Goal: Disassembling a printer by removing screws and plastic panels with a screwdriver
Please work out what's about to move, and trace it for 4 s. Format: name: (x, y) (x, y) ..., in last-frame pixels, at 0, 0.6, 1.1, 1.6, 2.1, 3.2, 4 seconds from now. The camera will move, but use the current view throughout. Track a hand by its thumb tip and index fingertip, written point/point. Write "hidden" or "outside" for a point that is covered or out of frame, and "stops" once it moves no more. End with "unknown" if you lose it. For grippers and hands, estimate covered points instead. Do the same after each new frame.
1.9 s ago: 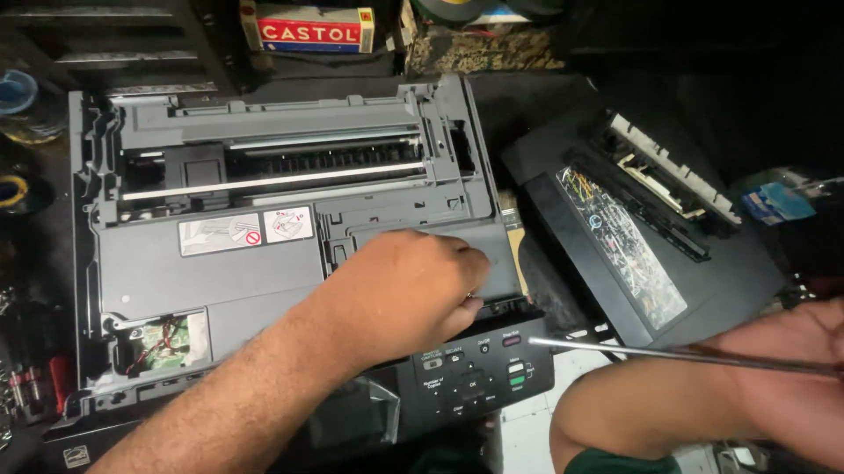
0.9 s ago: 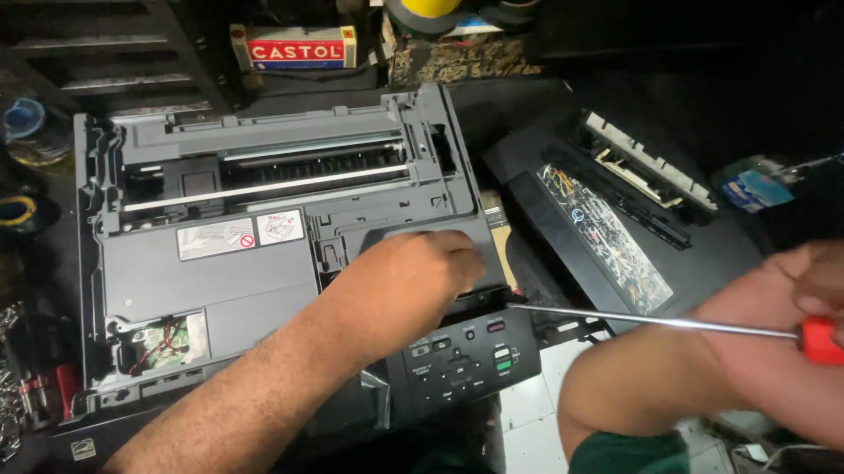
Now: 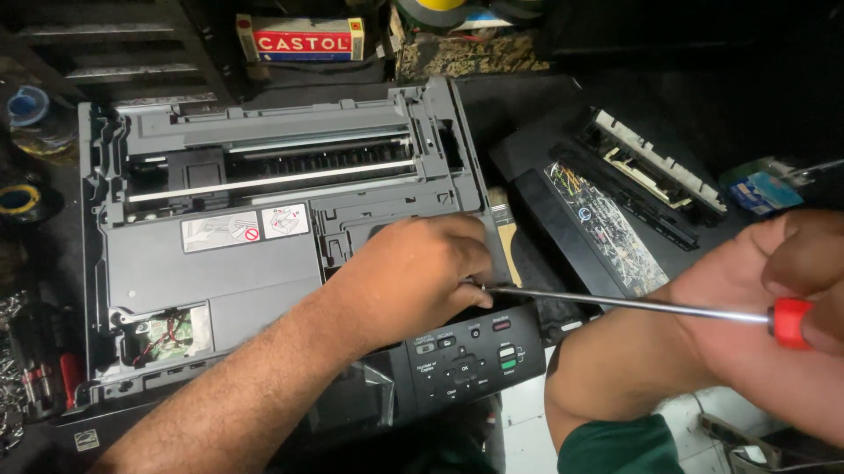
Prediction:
red-handled screwdriver: (758, 319) (716, 262) (665, 236) (675, 239) (662, 249) (661, 325) (678, 297)
left hand: (488, 307)/(473, 287) (454, 287)/(518, 288) (453, 291)/(515, 297) (449, 284)/(497, 297) (446, 296)/(498, 302) (582, 331)/(590, 311) (538, 301)/(554, 292)
right hand: outside/(819, 352) outside/(822, 277) (803, 226)/(761, 231) (806, 256)/(771, 250) (797, 309)/(756, 253) (784, 404)/(747, 297) (759, 335)/(733, 284)

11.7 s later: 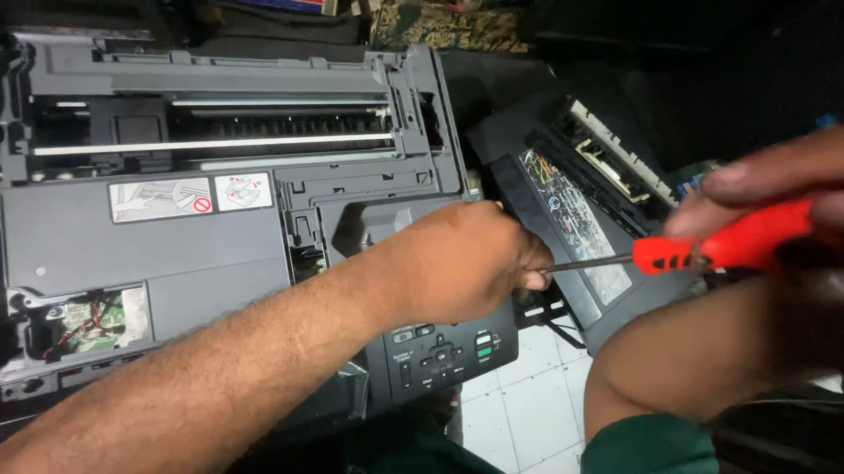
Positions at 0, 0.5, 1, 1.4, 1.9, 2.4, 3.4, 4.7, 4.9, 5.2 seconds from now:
red-handled screwdriver: (666, 255) (662, 280) (661, 280) (655, 280) (652, 276) (647, 235) (588, 214) (586, 227) (584, 226) (583, 238)
left hand: (530, 276)/(505, 290) (547, 299)/(524, 296) (545, 299)/(524, 301) (431, 218)/(416, 227) (342, 219)/(379, 218) (318, 222)/(349, 234) (359, 253)/(380, 266) (396, 236)/(384, 228) (391, 245)/(379, 231) (397, 235)/(383, 231)
right hand: outside/(711, 176) (755, 296)/(762, 223) (706, 282)/(700, 267) (702, 261)/(801, 208) (699, 261)/(696, 252) (709, 227)/(693, 214) (623, 199)/(606, 201) (619, 217)/(605, 215) (619, 214)/(605, 215) (616, 229)/(593, 233)

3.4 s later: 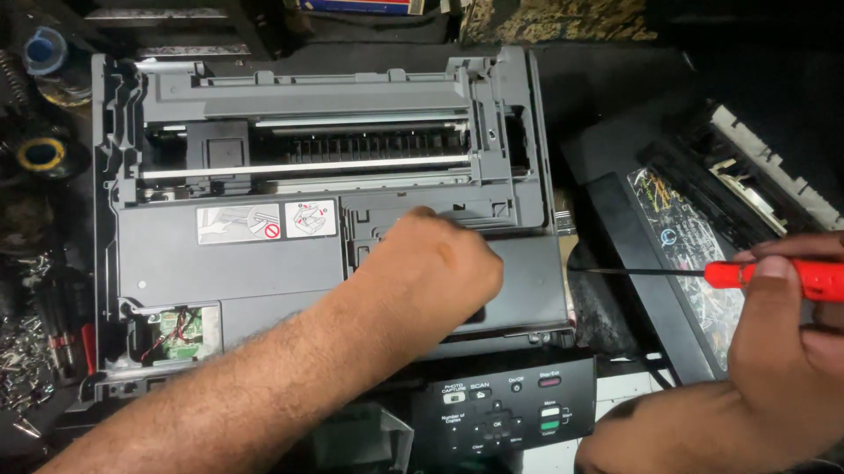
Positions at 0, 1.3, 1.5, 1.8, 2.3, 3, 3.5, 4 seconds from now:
red-handled screwdriver: (719, 274) (713, 283) (710, 282) (705, 285) (705, 291) (705, 304) (706, 299) (708, 271)
left hand: (423, 282)/(444, 301) (459, 284)/(445, 280) (453, 293)/(440, 281) (461, 280)/(444, 280) (471, 235)/(462, 264) (476, 227)/(477, 252) (465, 247)/(476, 266) (465, 224)/(477, 252)
right hand: (779, 263)/(750, 261) (768, 279)/(745, 271) (768, 275)/(744, 272) (757, 282)/(722, 280) (756, 281)/(734, 278) (754, 297)/(736, 296) (754, 295)/(734, 286) (732, 294)/(727, 273)

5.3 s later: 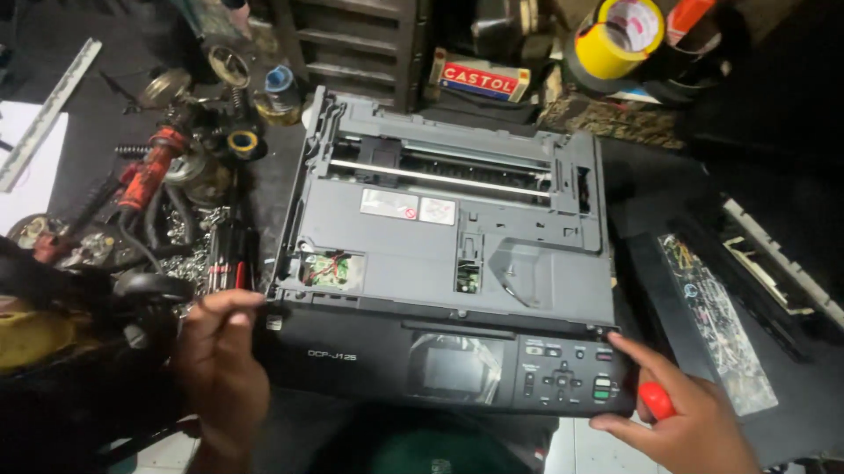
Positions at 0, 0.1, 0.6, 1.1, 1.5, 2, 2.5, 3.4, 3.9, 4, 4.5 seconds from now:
red-handled screwdriver: (655, 400) (662, 402) (683, 400) (712, 398) (745, 396) (730, 399) (598, 349) (593, 270) (590, 274) (593, 272) (558, 273)
left hand: (237, 319)/(256, 303) (253, 318)/(276, 305) (470, 301)/(489, 288) (485, 313)/(475, 312) (485, 327)/(477, 318) (483, 324)/(477, 318) (478, 319)/(471, 321) (450, 310)/(475, 308) (460, 316)/(479, 306) (462, 318)/(480, 301) (485, 318)/(486, 310)

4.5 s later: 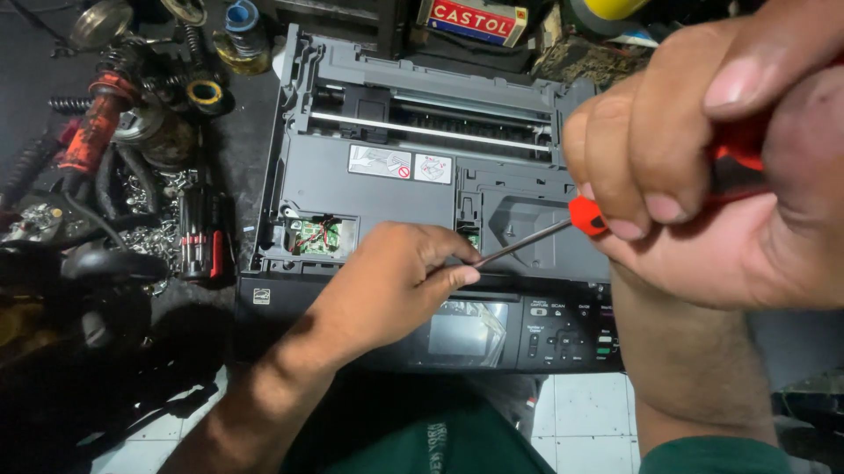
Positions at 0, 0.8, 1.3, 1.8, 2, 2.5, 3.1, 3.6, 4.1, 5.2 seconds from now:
red-handled screwdriver: (588, 216) (575, 195) (596, 237) (581, 247) (584, 248) (566, 221) (562, 246) (562, 230) (562, 228) (548, 221)
left hand: (477, 275)/(478, 267) (472, 273)/(470, 275) (512, 292)/(487, 269) (500, 290)/(489, 275) (507, 288)/(485, 270) (498, 280)/(482, 267) (489, 278)/(491, 267) (491, 283)/(496, 261) (492, 276)/(493, 252) (485, 273)/(461, 272)
right hand: (798, 95)/(716, 95) (741, 67)/(648, 71) (778, 137)/(676, 133) (797, 151)/(690, 145) (776, 140)/(671, 138) (780, 149)/(672, 150) (771, 129)/(661, 137) (755, 112)/(646, 131) (728, 143)/(626, 163) (722, 163)/(627, 189)

